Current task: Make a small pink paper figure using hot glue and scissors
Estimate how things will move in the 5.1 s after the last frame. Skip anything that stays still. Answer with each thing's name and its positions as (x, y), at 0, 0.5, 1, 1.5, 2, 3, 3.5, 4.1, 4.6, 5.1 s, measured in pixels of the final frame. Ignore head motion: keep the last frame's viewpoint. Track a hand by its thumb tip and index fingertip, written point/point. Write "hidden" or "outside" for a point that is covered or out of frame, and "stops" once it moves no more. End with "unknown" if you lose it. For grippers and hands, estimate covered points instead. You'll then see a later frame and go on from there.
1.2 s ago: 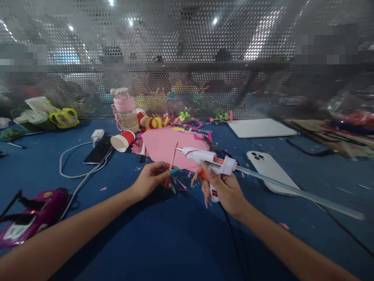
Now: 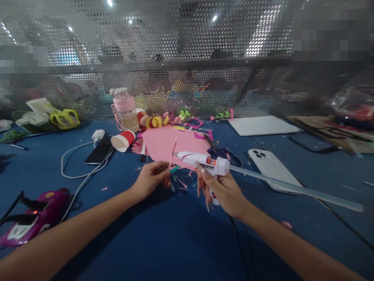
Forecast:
right hand: (199, 168)/(199, 184) (201, 164)/(204, 182) (195, 170)/(186, 171) (201, 164)/(199, 177) (194, 173)/(187, 173) (194, 174)/(186, 176) (198, 169)/(191, 166) (196, 171)/(189, 166) (195, 175)/(185, 170) (197, 170)/(190, 169)

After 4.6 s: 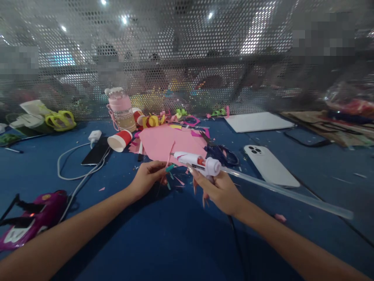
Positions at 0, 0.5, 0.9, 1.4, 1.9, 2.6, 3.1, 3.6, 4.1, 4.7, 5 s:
white hot glue gun: (201, 162) (206, 159) (199, 165) (207, 158) (203, 157) (118, 169) (121, 171) stops
thin pink paper strip: (169, 158) (171, 159) (168, 158) (171, 159) (167, 155) (170, 164) (172, 169) (177, 175) (181, 175) (178, 183) (178, 185)
left hand: (172, 170)/(173, 167) (173, 171)/(174, 169) (172, 168)/(172, 167) (172, 171)/(173, 169) (172, 166)/(171, 164) (136, 147)/(142, 147) (160, 170)/(167, 173) (164, 174)/(169, 177) (165, 176)/(171, 177) (166, 188)/(173, 184) (173, 204)/(172, 184)
right hand: (191, 172)/(181, 168) (193, 168)/(187, 167) (189, 176)/(186, 181) (193, 168)/(187, 164) (198, 165)/(199, 169) (110, 183)/(124, 166) (202, 159)/(193, 153) (186, 178)/(180, 164) (198, 171)/(195, 152) (180, 216)/(178, 182) (178, 226)/(183, 181)

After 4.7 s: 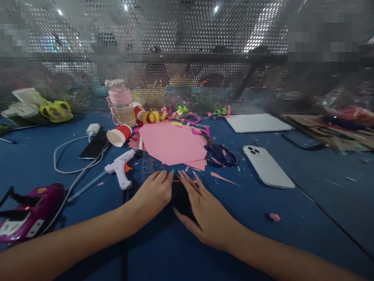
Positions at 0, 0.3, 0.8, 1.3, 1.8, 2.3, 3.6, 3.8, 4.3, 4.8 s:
left hand: (165, 185)/(171, 181) (171, 200)/(171, 181) (179, 209)/(171, 182) (182, 211)/(172, 182) (184, 209)/(172, 179) (185, 210)/(172, 177) (188, 209)/(173, 172) (186, 209)/(171, 174) (181, 215)/(172, 182) (181, 216)/(172, 178)
right hand: (178, 212)/(177, 179) (176, 221)/(183, 178) (174, 230)/(187, 181) (172, 232)/(185, 178) (172, 235)/(184, 175) (172, 232)/(183, 173) (181, 202)/(190, 161) (173, 217)/(185, 170) (174, 221)/(185, 172) (172, 219)/(185, 169)

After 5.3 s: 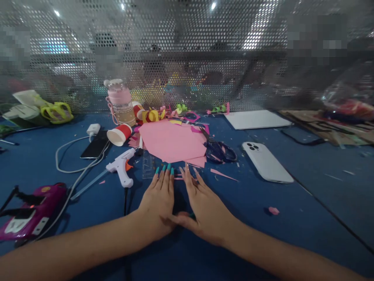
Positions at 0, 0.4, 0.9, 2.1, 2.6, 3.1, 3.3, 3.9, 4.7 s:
thin pink paper strip: (178, 179) (178, 173) (179, 176) (182, 160) (191, 170) (188, 172) (189, 173) (187, 175) (184, 159)
left hand: (182, 210)/(171, 177) (187, 202)/(173, 164) (181, 210)/(174, 172) (173, 174)/(175, 159) (191, 179)/(188, 187) (194, 183)/(188, 189) (194, 185)/(189, 192) (195, 187)/(190, 192) (167, 162)/(171, 160)
right hand: (170, 218)/(181, 169) (174, 199)/(183, 157) (172, 213)/(181, 166) (194, 162)/(190, 165) (190, 164)/(187, 169) (187, 164)/(185, 170) (189, 164)/(185, 168) (191, 166)/(190, 171) (204, 154)/(199, 154)

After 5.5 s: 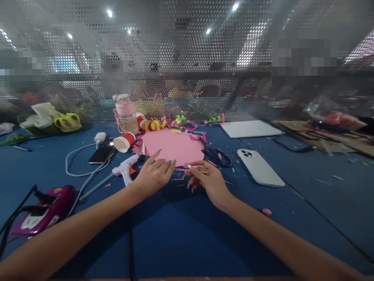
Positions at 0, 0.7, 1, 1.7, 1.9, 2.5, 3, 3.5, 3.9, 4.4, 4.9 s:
thin pink paper strip: (181, 168) (178, 174) (176, 167) (168, 170) (163, 170) (162, 164) (165, 158) (172, 159) (174, 159) (168, 153) (164, 154)
dark blue-handled scissors: (214, 155) (214, 155) (214, 155) (214, 155) (209, 153) (213, 137) (198, 159) (193, 166) (195, 168) (191, 159) (187, 162)
left hand: (170, 168)/(176, 164) (173, 171)/(175, 171) (169, 163)/(170, 145) (168, 159)/(167, 163) (170, 163)/(168, 170) (167, 162)/(171, 165) (166, 163)/(168, 169) (169, 166)/(175, 168) (170, 167)/(175, 168) (164, 156)/(166, 166) (158, 157)/(156, 168)
right hand: (190, 167)/(191, 165) (185, 173)/(187, 171) (187, 169)/(190, 167) (192, 158)/(198, 149) (210, 160)/(218, 152) (218, 146)/(216, 147) (196, 163)/(197, 168) (187, 174)/(198, 178) (189, 174)/(198, 180) (177, 166)/(193, 175) (171, 158)/(189, 175)

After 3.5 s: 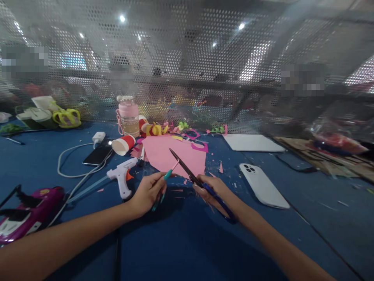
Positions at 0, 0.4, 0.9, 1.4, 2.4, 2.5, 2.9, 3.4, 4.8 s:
thin pink paper strip: (173, 168) (175, 168) (168, 160) (164, 161) (172, 163) (175, 167) (175, 184) (168, 165) (180, 162)
dark blue-handled scissors: (200, 183) (202, 185) (196, 174) (192, 175) (204, 172) (209, 169) (222, 168) (220, 171) (210, 181)
left hand: (169, 175)/(175, 177) (170, 177)/(175, 178) (164, 163)/(165, 174) (158, 164)/(155, 175) (171, 168)/(171, 169) (169, 167)/(171, 167) (166, 171)/(174, 167) (174, 168)/(171, 164) (167, 171)/(177, 172)
right hand: (188, 186)/(200, 192) (190, 186)/(199, 194) (177, 176)/(195, 188) (172, 167)/(190, 188) (197, 165)/(195, 171) (205, 167)/(197, 171) (221, 162)/(204, 173) (206, 167)/(207, 179) (192, 179)/(203, 189)

